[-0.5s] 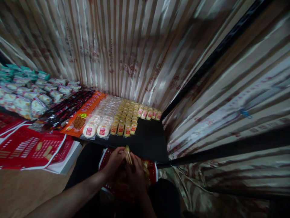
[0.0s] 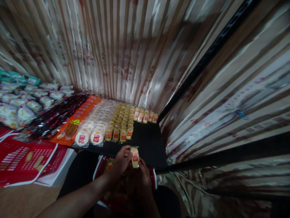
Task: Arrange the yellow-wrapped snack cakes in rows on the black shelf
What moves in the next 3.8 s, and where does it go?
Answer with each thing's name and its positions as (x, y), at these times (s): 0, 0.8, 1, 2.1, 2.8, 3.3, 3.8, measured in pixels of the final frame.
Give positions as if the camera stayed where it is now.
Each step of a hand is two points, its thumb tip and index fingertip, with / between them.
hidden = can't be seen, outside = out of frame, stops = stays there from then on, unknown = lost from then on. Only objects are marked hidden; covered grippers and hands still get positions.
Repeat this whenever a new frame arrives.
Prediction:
yellow-wrapped snack cake: (135, 157) (153, 127) (155, 121) (156, 117) stops
left hand: (132, 152)/(130, 146) (151, 135)/(151, 129) (150, 130)/(149, 125) (149, 127)/(149, 124) (126, 179)/(130, 171) unknown

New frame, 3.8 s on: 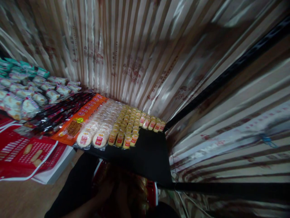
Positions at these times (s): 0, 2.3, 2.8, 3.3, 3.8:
left hand: (116, 182)/(120, 177) (163, 134)/(161, 129) (160, 134)/(158, 130) (161, 135)/(159, 130) (163, 135)/(161, 130)
right hand: (114, 175)/(114, 171) (165, 134)/(167, 133) (165, 133)/(166, 132) (163, 133)/(164, 131) (161, 136)/(161, 131)

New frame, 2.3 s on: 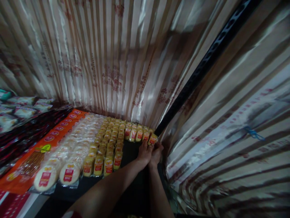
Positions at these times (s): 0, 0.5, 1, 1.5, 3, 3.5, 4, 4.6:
left hand: (151, 145)/(148, 139) (148, 146)/(145, 140) (149, 146)/(147, 140) (151, 147)/(149, 140) (94, 206)/(98, 199) unknown
right hand: (153, 144)/(156, 143) (152, 144)/(154, 142) (151, 144)/(152, 141) (149, 147)/(149, 141) outside/(98, 210) unknown

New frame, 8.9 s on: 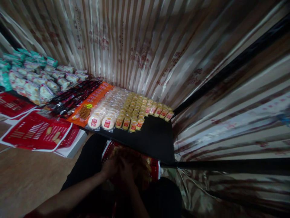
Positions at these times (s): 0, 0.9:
left hand: (115, 163)/(119, 158) (134, 146)/(135, 146)
right hand: (120, 163)/(117, 157) (139, 155)/(139, 148)

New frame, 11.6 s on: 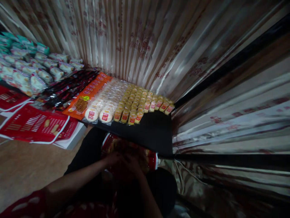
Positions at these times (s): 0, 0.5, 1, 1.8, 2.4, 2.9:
yellow-wrapped snack cake: hidden hidden (134, 147) (161, 117) (160, 106) (159, 107)
right hand: (123, 158)/(121, 157) (124, 155)/(123, 150) (134, 152)/(132, 146) (160, 119)/(160, 117) (160, 109)/(161, 111) (159, 110)/(159, 111)

